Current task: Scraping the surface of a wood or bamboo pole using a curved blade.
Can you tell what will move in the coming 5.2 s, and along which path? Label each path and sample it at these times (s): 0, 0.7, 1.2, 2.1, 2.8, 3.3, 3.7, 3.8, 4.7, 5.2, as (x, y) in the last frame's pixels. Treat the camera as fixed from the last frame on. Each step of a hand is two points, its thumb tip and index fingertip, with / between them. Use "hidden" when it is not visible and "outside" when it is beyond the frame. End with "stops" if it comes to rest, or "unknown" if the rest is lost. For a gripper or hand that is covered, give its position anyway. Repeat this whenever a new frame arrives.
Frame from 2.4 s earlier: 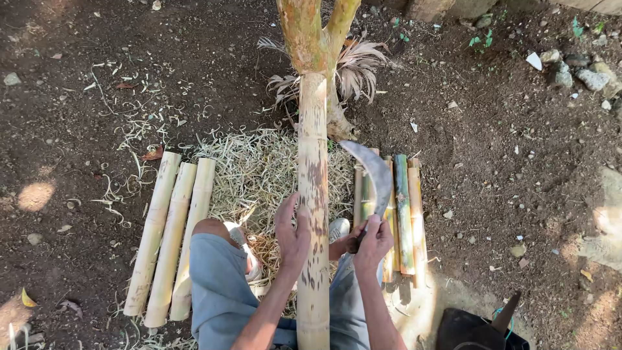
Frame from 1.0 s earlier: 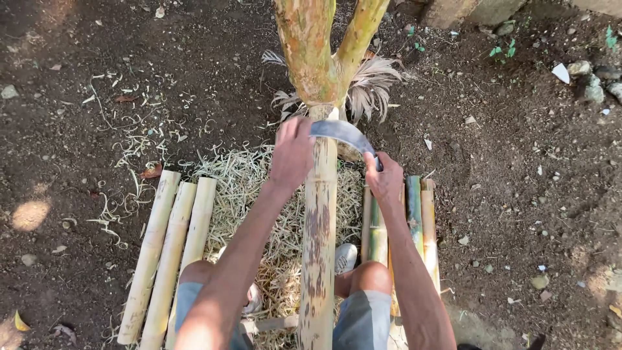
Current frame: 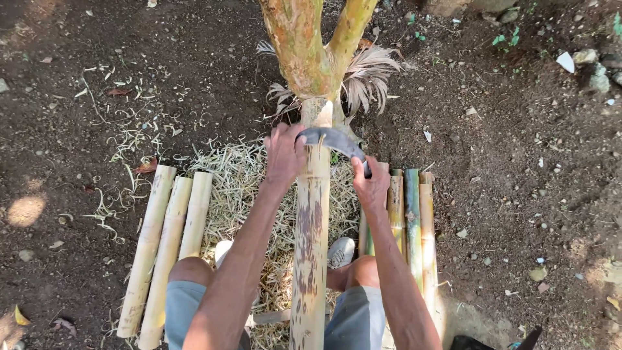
curved sickle blade: (338, 140) (337, 119) (337, 172) (340, 176) (339, 126) (340, 151) (338, 120) (339, 133) (337, 116) (336, 146)
left hand: (302, 137)/(304, 131) (301, 122)/(297, 118) (295, 175)/(295, 174) (302, 175)/(301, 176) (303, 128)/(298, 126) (303, 158)/(301, 159) (302, 127)/(297, 125) (305, 132)/(302, 135) (301, 123)/(297, 122) (299, 155)/(296, 156)
right hand: (355, 160)/(360, 160) (358, 138)/(369, 139) (355, 191)/(367, 196) (361, 197)/(370, 200) (363, 146)/(372, 152) (366, 170)/(377, 178) (366, 138)/(377, 152) (366, 154)/(376, 165) (363, 135)/(377, 148) (362, 162)/(376, 176)

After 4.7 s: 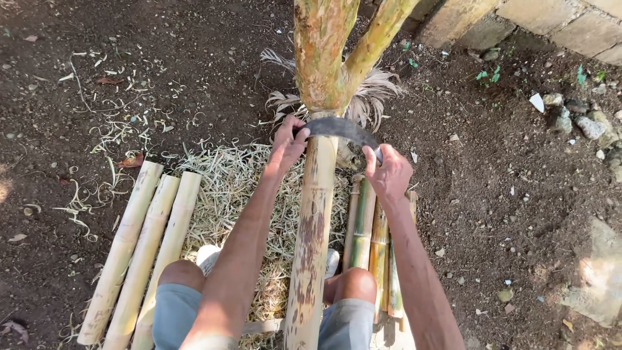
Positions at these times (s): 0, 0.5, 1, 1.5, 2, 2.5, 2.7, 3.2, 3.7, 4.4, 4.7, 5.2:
curved sickle blade: (343, 127) (341, 156) (335, 221) (337, 222) (345, 180) (342, 120) (342, 129) (338, 191) (343, 122) (337, 192) (342, 174) (339, 162)
left hand: (307, 130)/(303, 128) (302, 161)/(299, 162) (295, 229)/(294, 230) (318, 192)/(301, 173) (309, 177)/(312, 171) (315, 121)/(311, 109) (314, 125)/(312, 117) (306, 190)/(305, 188) (307, 121)/(306, 119) (305, 188)/(302, 188) (301, 172)/(303, 172) (307, 155)/(306, 157)
right hand: (368, 148)/(379, 162) (364, 174)/(377, 188) (358, 239)/(372, 246) (361, 239)/(369, 241) (362, 203)/(369, 206) (358, 143)/(361, 145) (357, 151)/(359, 152) (355, 211)/(357, 211) (362, 144)/(364, 145) (355, 212)/(359, 211) (358, 194)/(361, 193) (353, 184)/(354, 182)

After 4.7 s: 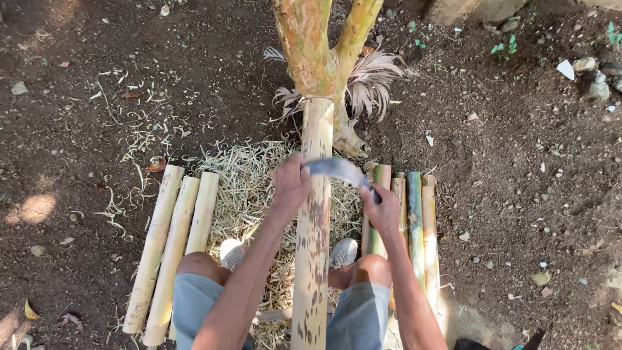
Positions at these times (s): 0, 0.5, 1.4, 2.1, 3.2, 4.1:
curved sickle blade: (344, 169) (340, 158) (340, 177) (342, 117) stops
left hand: (302, 171)/(305, 171) (307, 154)/(306, 156) (306, 176)/(306, 169) (306, 117)/(302, 113) (303, 120)/(300, 116) (306, 120)/(304, 120)
right hand: (362, 189)/(366, 187) (356, 179)/(358, 177) (356, 195)/(354, 203) (362, 137)/(370, 140) (362, 139)/(372, 141) (365, 140)/(373, 145)

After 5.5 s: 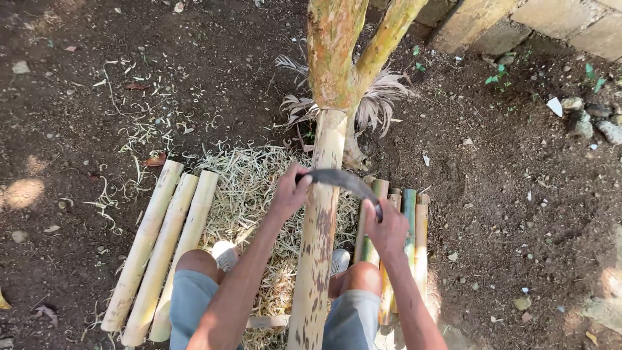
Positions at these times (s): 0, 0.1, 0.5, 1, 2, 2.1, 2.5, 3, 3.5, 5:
curved sickle blade: (345, 180) (342, 203) (349, 168) (351, 127) (343, 212) (345, 209) (350, 197) (354, 137) (354, 118) (349, 138)
long spotted bamboo pole: (318, 232) (318, 232) (318, 232) (318, 232) (315, 245) (315, 244) (320, 238) (318, 228) stops
left hand: (309, 177)/(308, 180) (302, 203)/(300, 206) (308, 169)/(306, 170) (316, 128)/(313, 128) (320, 292)/(313, 265) (327, 290)/(310, 263) (321, 277)/(294, 247) (314, 132)/(319, 128) (324, 120)/(324, 112) (318, 134)/(315, 133)
right hand: (369, 203)/(377, 203) (365, 224)/(373, 226) (370, 185)/(379, 191) (374, 146)/(381, 151) (372, 236)/(378, 241) (373, 234)/(378, 241) (374, 226)/(380, 229) (368, 160)/(373, 166) (360, 125)/(371, 133) (349, 145)/(365, 153)

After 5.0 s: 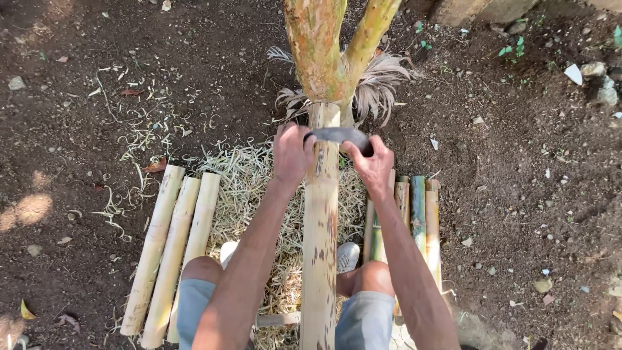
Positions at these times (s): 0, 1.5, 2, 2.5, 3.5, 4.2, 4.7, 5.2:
curved sickle blade: (346, 135) (339, 184) (338, 115) (338, 171) (338, 280) (344, 226) (341, 273) (339, 229)
left hand: (312, 134)/(310, 133) (300, 195)/(297, 201) (305, 124)/(300, 123) (301, 184)/(296, 187) (307, 317)/(295, 319) (330, 342)/(338, 335) (293, 295)/(289, 271) (297, 232)/(300, 233)
right hand: (346, 143)/(364, 150) (338, 192)/(362, 192) (339, 123)/(360, 131) (336, 180)/(356, 183) (338, 295)/(350, 282) (345, 236)/(366, 240) (339, 274)/(356, 266) (338, 232)/(359, 234)

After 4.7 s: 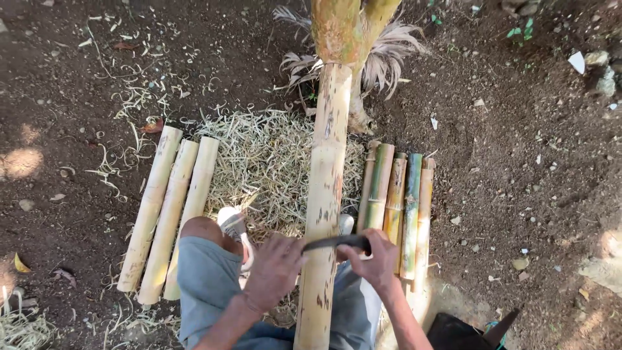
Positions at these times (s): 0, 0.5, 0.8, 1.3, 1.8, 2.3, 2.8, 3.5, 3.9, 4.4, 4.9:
curved sickle blade: (346, 240) (344, 200) (351, 117) (352, 79) (353, 100) (349, 116) (347, 100) (346, 77) (343, 121) (342, 109) (343, 120)
left hand: (299, 258)/(296, 235) (303, 200)/(305, 202) (319, 117)/(316, 117) (319, 88)/(317, 79) (321, 107)/(317, 102) (314, 124)/(311, 126) (314, 107)/(308, 103) (312, 94)/(307, 98) (309, 133)/(304, 135) (307, 119)/(302, 114) (308, 131)/(302, 131)
right hand: (343, 242)/(359, 235) (342, 202)/(363, 206) (352, 121)/(368, 131) (352, 87)/(375, 97) (354, 110)/(376, 117) (349, 124)/(371, 129) (347, 108)/(371, 113) (343, 86)/(369, 82) (344, 130)/(366, 129) (342, 119)/(365, 119) (341, 132)/(365, 131)

